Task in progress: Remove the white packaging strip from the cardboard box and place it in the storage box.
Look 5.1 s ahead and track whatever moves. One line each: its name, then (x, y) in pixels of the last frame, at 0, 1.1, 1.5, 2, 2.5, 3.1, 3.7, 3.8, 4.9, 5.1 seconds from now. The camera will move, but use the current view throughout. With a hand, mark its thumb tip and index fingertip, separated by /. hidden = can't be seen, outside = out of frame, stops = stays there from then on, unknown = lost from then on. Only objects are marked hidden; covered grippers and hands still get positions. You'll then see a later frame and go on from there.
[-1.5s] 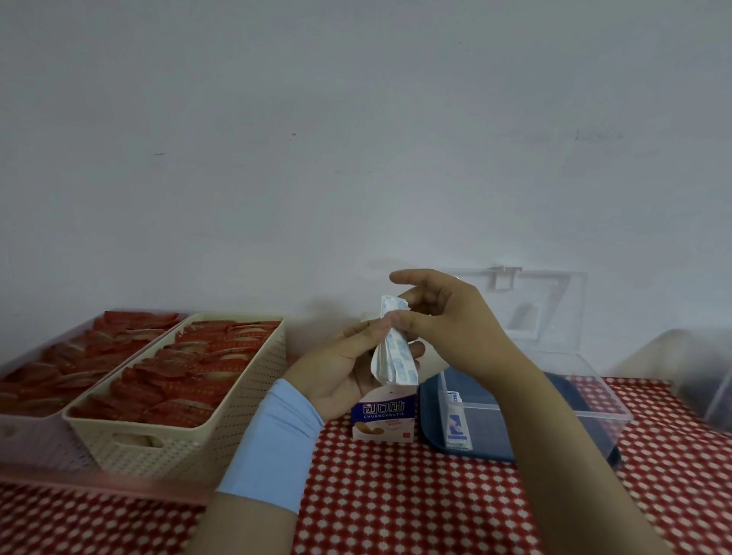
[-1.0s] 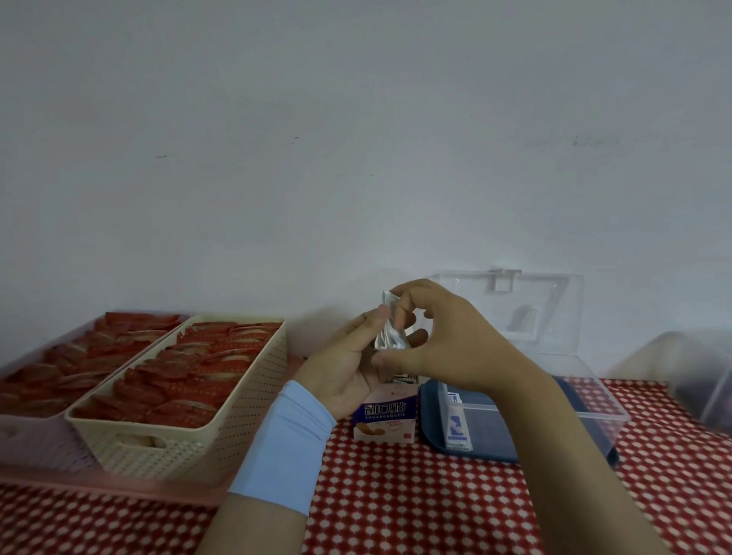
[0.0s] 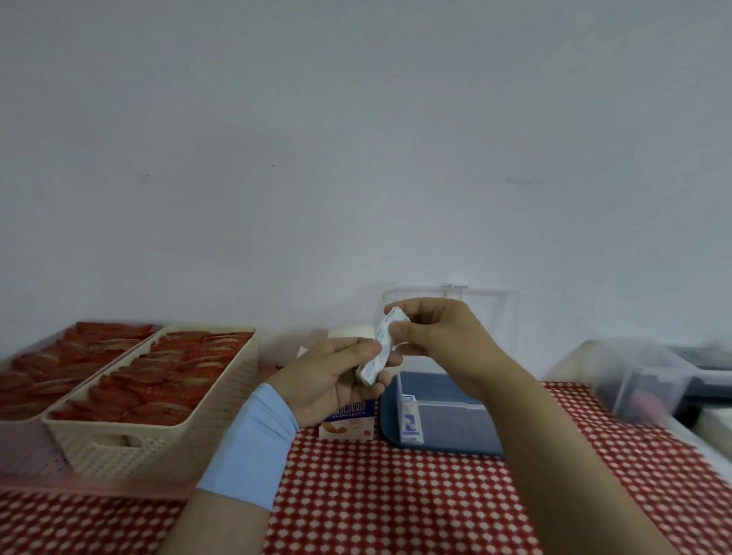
white and blue cardboard bandage box: (348, 417) (349, 395) (332, 382) stops
stack of white wrapped bandage strips: (382, 346) (422, 353) (428, 375) (410, 410) (412, 418) stops
stack of white wrapped bandage strips: hidden hidden hidden hidden hidden hidden hidden hidden (308, 318) (324, 323)
left hand: (379, 343)/(396, 348) (356, 377)/(356, 350) (377, 359)/(375, 366) (399, 371)/(405, 383) (402, 356)/(402, 384) (328, 330)/(339, 330) (325, 346)/(330, 339) (328, 343)/(331, 339) (306, 311)/(308, 328) (327, 317)/(327, 327)
right hand: (394, 327)/(385, 316) (435, 339)/(430, 347) (428, 353)/(431, 361) (415, 400)/(427, 407) (425, 395)/(433, 416) (388, 317)/(376, 321) (336, 343)/(335, 348) (341, 330)/(340, 335) (339, 323)/(337, 330) (345, 337)/(336, 335)

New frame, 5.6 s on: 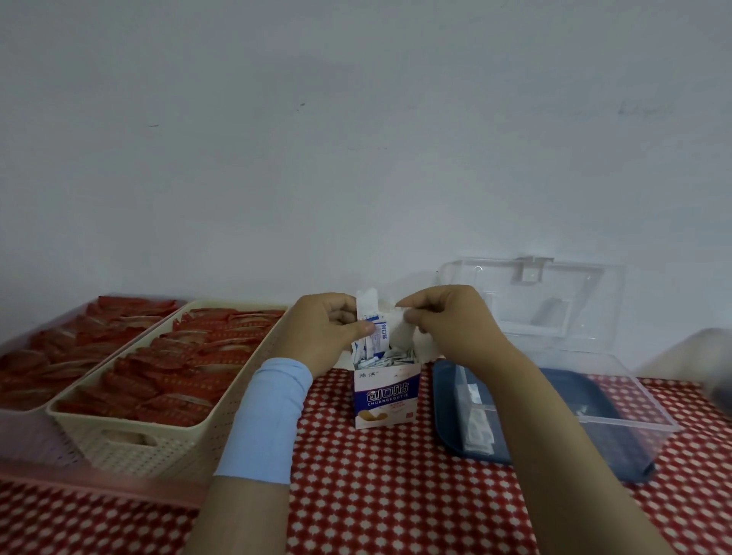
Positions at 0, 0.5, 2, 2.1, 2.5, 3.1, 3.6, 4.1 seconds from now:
stack of white wrapped bandage strips: (367, 311) (354, 296) (405, 303) (400, 299) (397, 294) (429, 329) (505, 349) (551, 365)
left hand: (373, 328)/(372, 320) (352, 291)/(354, 309) (401, 278)/(428, 289) (393, 275)/(416, 288) (394, 280)/(420, 287) (431, 313)/(454, 311) (490, 355)/(507, 354) (532, 363)/(547, 358)
right hand: (408, 310)/(397, 306) (426, 283)/(422, 270) (401, 272)/(395, 249) (400, 267)/(400, 267) (383, 344)/(411, 315) (443, 292)/(431, 276) (510, 306)/(490, 304) (543, 324)/(523, 327)

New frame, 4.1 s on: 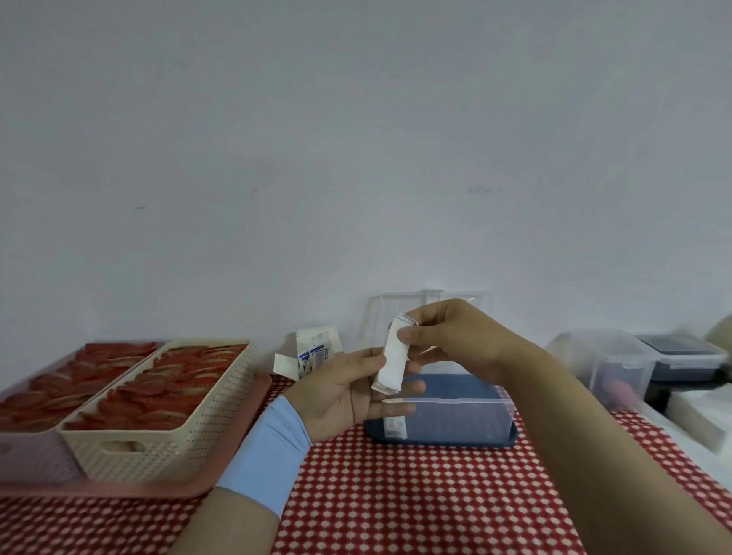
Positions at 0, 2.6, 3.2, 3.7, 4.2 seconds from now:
stack of white wrapped bandage strips: (395, 355) (391, 409) stops
stack of blue-printed bandage strips: hidden hidden (313, 359) (315, 343) (325, 341)
left hand: (391, 357)/(409, 355) (374, 373)/(374, 382) (300, 343)/(308, 341) (310, 341)/(312, 339) (307, 338)/(313, 345)
right hand: (403, 334)/(392, 336) (400, 390)/(408, 400) (326, 345)/(325, 307) (320, 334)/(314, 334) (334, 335)/(332, 333)

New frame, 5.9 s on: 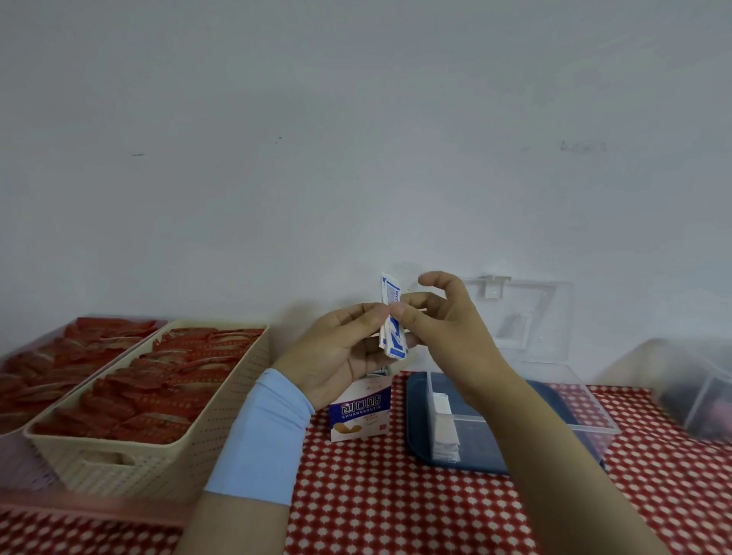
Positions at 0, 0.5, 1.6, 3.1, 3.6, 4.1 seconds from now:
stack of blue-printed bandage strips: (392, 318) (409, 325) (410, 348) (450, 409) (445, 422) (446, 423)
left hand: (383, 309)/(402, 312) (405, 315)/(422, 322) (410, 339)/(428, 338) (432, 375)/(425, 393) (432, 377)/(432, 393) (429, 410)/(424, 395)
right hand: (395, 305)/(410, 281) (394, 375)/(406, 321) (427, 307)/(403, 311) (444, 399)/(464, 403) stops

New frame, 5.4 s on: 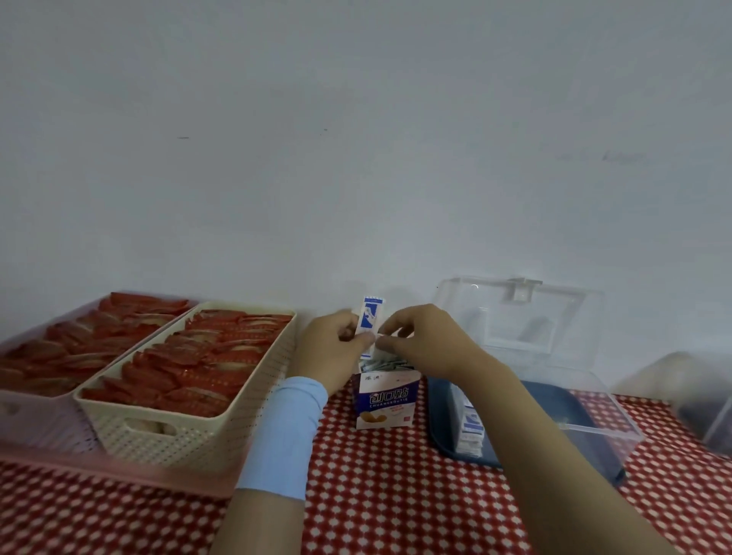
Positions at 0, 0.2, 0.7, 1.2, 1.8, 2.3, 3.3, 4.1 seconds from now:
bunch of white and blue bandage strips: (369, 318) (347, 305) (397, 325) (376, 313) (386, 305) (395, 339) (383, 343) (349, 321)
left hand: (372, 332)/(370, 339) (345, 309)/(359, 314) (390, 315)/(400, 324) (380, 317)/(384, 316) (408, 311)/(410, 317) (399, 332)/(413, 331) (383, 330)/(384, 328) (345, 307)/(342, 307)
right hand: (379, 336)/(376, 335) (395, 306)/(395, 314) (410, 300)/(405, 305) (423, 296)/(416, 279) (399, 296)/(387, 286) (400, 306)/(386, 284) (393, 308)/(377, 287) (393, 324)/(384, 327)

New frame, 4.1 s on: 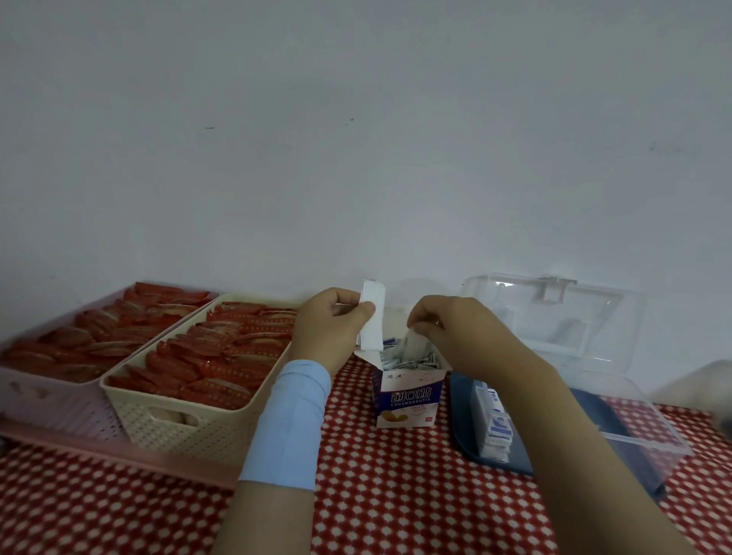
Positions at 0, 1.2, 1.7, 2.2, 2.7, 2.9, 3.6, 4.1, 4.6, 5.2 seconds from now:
bunch of white and blue bandage strips: (372, 316) (426, 336) (412, 318) (359, 292) (373, 297) (396, 301) (434, 317) (447, 328) (447, 354) (505, 360)
left hand: (368, 302)/(365, 302) (418, 328)/(418, 328) (399, 315)/(401, 315) (352, 293)/(352, 292) (366, 295)/(362, 296) (391, 300)/(388, 298) (438, 304)/(450, 309) (453, 310)/(469, 325) (458, 328)/(472, 338) (500, 370)/(501, 360)
right hand: (417, 320)/(408, 323) (437, 314)/(435, 284) (440, 317)/(445, 326) (403, 315)/(395, 291) (409, 328)/(393, 334) (446, 288)/(426, 281) (441, 305)/(453, 299) (436, 386)/(456, 349) (463, 329)/(455, 309) (538, 334)/(517, 334)

